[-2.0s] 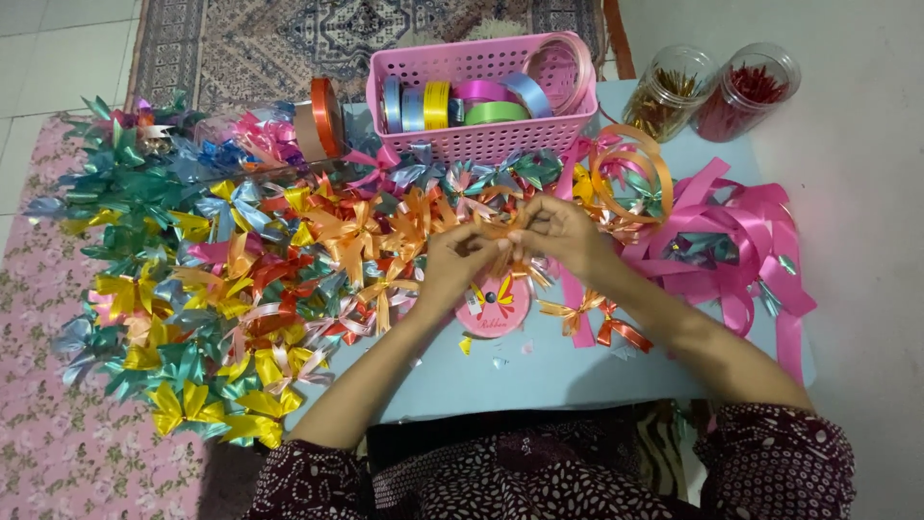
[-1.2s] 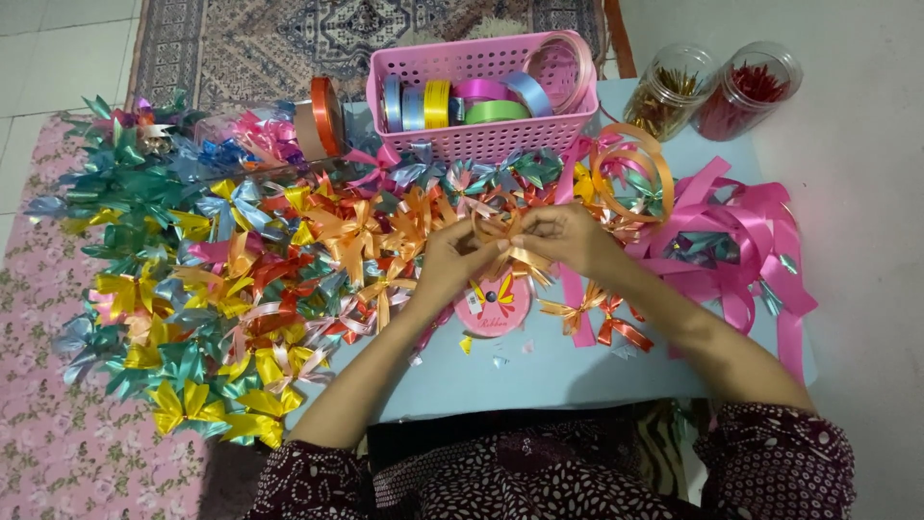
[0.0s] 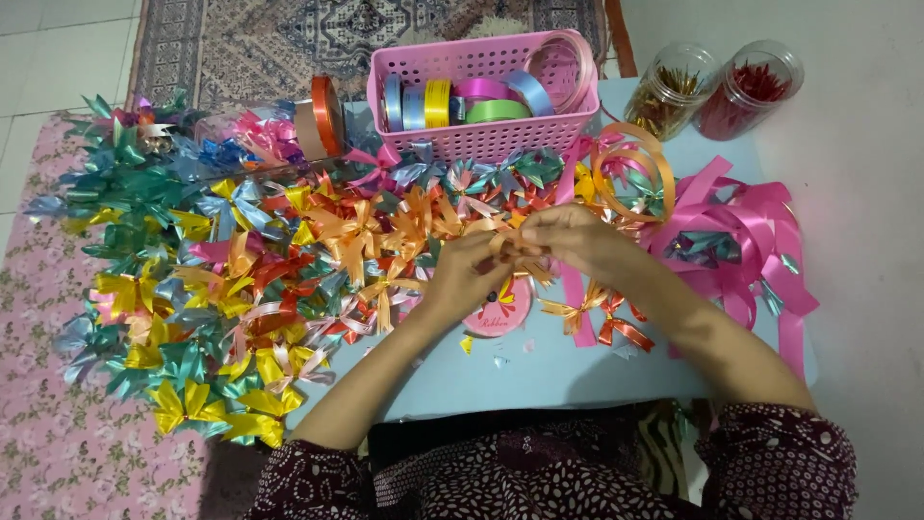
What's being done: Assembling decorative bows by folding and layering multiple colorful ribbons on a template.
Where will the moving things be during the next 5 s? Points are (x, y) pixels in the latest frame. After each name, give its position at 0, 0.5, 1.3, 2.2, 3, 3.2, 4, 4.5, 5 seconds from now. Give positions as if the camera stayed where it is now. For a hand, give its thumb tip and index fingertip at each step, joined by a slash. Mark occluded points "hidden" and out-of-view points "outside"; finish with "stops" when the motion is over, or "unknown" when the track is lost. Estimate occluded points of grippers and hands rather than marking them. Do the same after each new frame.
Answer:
right hand: (527, 236)/(518, 246) (525, 255)/(519, 256) (517, 252)/(519, 249) (527, 235)/(519, 247) (515, 249)/(514, 242) (515, 254)/(515, 246) (514, 250)/(523, 240) stops

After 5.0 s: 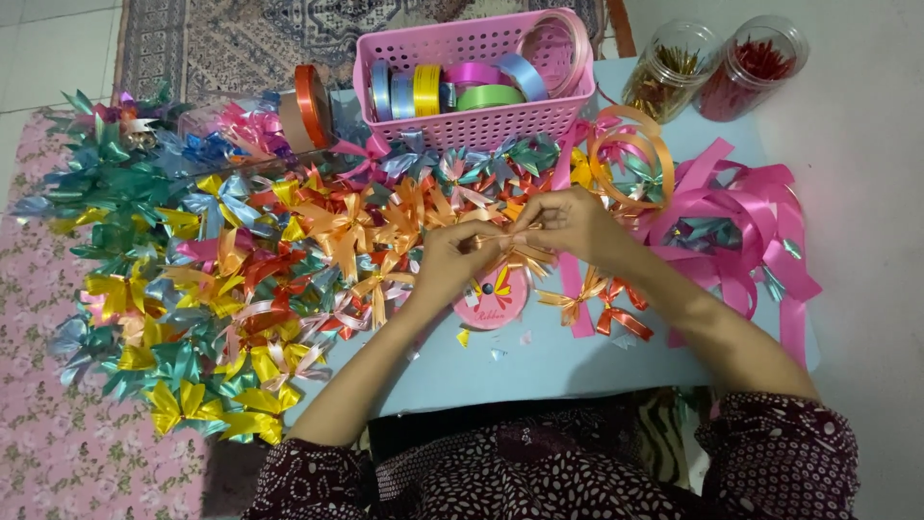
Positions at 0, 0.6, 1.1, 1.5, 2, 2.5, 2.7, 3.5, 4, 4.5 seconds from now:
gold twist tie: hidden hidden hidden hidden hidden hidden hidden (698, 40) (514, 187) (506, 195)
right hand: (516, 242)/(514, 231) (512, 243)/(508, 234) (649, 81)/(642, 90) (694, 51)/(676, 60) (675, 71)/(660, 67) (668, 49)/(662, 50) (691, 3)/(682, 31) (707, 23)/(704, 23) (538, 196)/(534, 197) (527, 215)/(520, 207)

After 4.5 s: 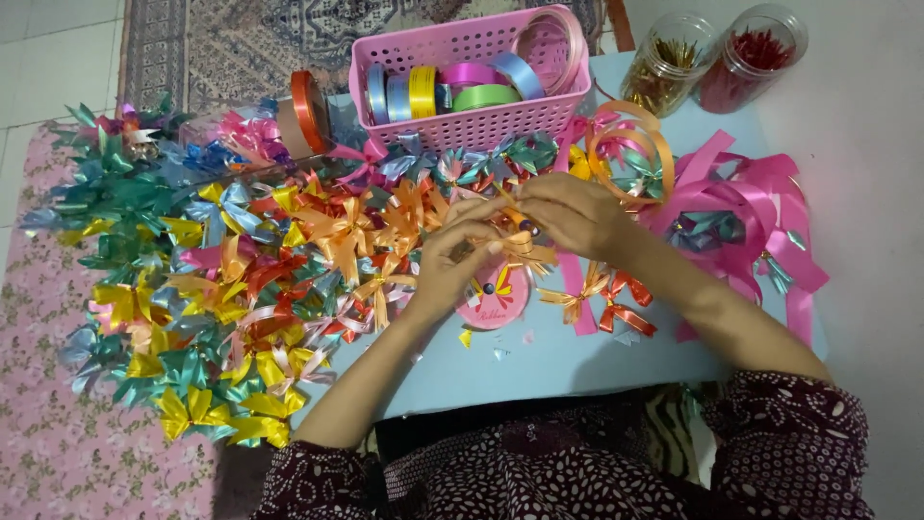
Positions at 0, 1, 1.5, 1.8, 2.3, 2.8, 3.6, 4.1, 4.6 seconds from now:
orange satin ribbon bow: (514, 246) (518, 242) (480, 212) (475, 207) (477, 211) (488, 216) (497, 221) (500, 231) (502, 228)
left hand: (504, 243)/(505, 241) (510, 244)/(511, 242) (458, 209)/(460, 208) (457, 206)/(457, 201) (470, 211)/(470, 208) (478, 219)/(477, 214) (486, 223)/(485, 226) (493, 233)/(490, 230) (493, 230)/(494, 225)
right hand: (525, 213)/(517, 206) (518, 205)/(517, 197) (518, 217)/(516, 204) (503, 230)/(505, 205) (496, 228)/(499, 173) (495, 228)/(496, 179) (495, 232)/(487, 207) (494, 238)/(483, 222) (497, 233)/(486, 214)

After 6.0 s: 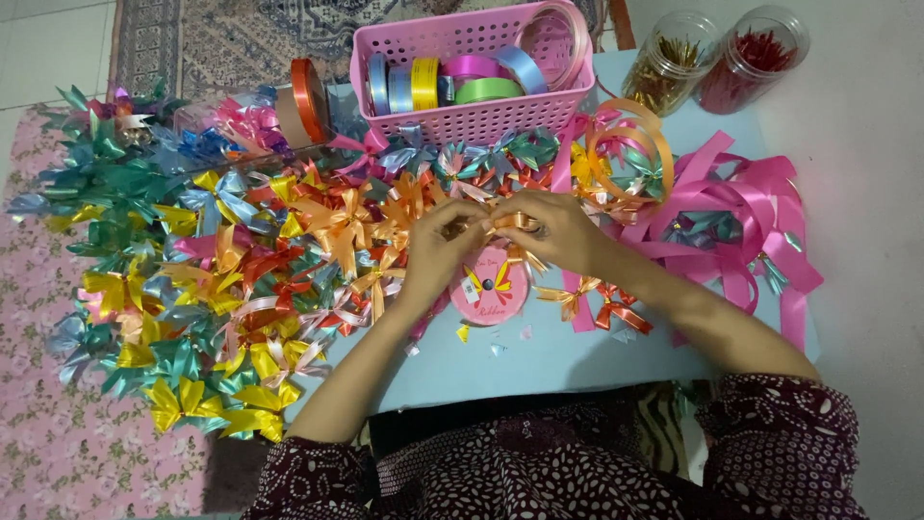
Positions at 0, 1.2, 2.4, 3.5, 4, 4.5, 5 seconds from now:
left hand: (493, 222)/(492, 216) (501, 231)/(501, 221) (504, 227)/(501, 225) (488, 214)/(488, 215) (467, 209)/(469, 214) (481, 217)/(484, 224) (478, 217)/(479, 223)
right hand: (498, 230)/(492, 217) (510, 227)/(503, 228) (506, 228)/(500, 226) (516, 214)/(510, 202) (495, 233)/(497, 227) (472, 262)/(472, 251) (484, 249)/(480, 244)

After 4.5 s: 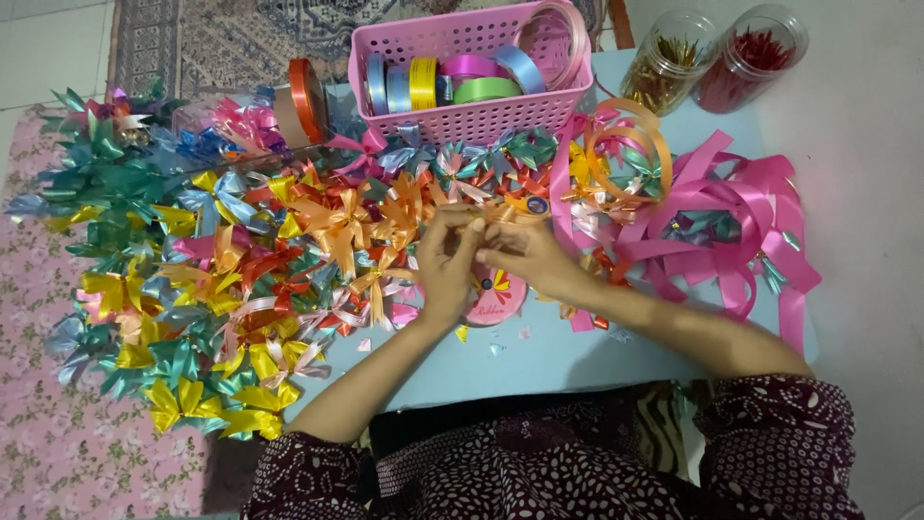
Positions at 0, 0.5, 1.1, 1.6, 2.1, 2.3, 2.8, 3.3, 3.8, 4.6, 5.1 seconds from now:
orange satin ribbon bow: (492, 217) (495, 213) (487, 210) (493, 217) (501, 219) (501, 220) (508, 226) (509, 222) (509, 227) (497, 233) (498, 235)
left hand: (478, 217)/(481, 223) (475, 216)/(476, 222) (458, 211)/(462, 220) (471, 213)/(474, 220) (489, 221)/(489, 223) (481, 217)/(480, 221) (497, 226)/(495, 224) stops
right hand: (469, 261)/(470, 250) (481, 248)/(477, 243) (495, 232)/(492, 221) (525, 192)/(509, 187) (509, 215)/(506, 208) (496, 234)/(499, 193) (496, 233)/(494, 219) (508, 223)/(497, 206) (505, 228)/(493, 213) (491, 234)/(489, 224) (498, 232)/(496, 226)

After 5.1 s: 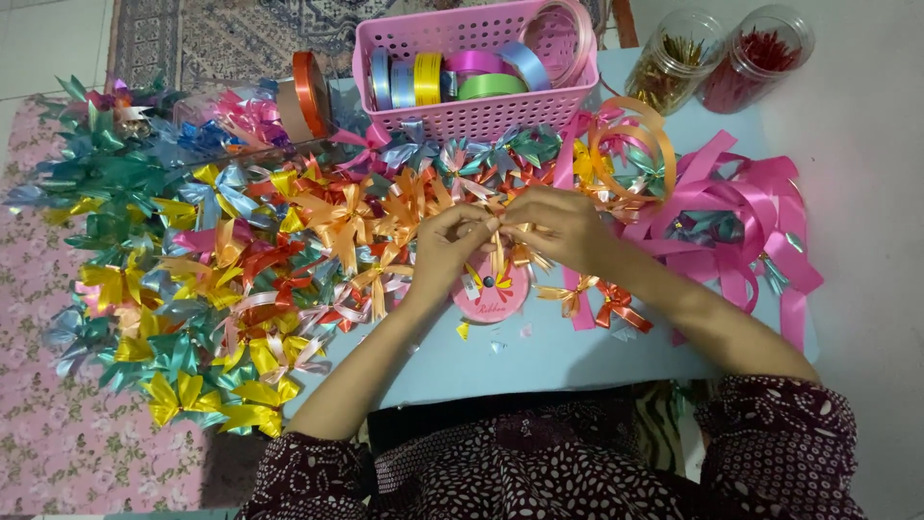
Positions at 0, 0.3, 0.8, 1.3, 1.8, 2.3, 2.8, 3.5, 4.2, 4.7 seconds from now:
orange satin ribbon bow: (504, 233) (503, 233) (503, 229) (505, 225) (508, 236) (508, 236) (508, 238) (528, 249) (520, 232) (489, 236)
left hand: (498, 222)/(497, 217) (499, 218)/(498, 216) (497, 221)/(496, 215) (508, 230)/(505, 233) (510, 232)/(504, 234) (511, 235)/(508, 240) (513, 238)/(510, 236) (516, 257)/(510, 262) (495, 225)/(494, 226) (491, 217)/(494, 216)
right hand: (504, 229)/(502, 223) (503, 227)/(498, 223) (502, 225)/(498, 219) (501, 228)/(499, 214) (506, 224)/(502, 216) (508, 225)/(505, 216) (504, 224)/(501, 218) (512, 227)/(505, 209) (522, 197)/(510, 212) (504, 231)/(490, 227)

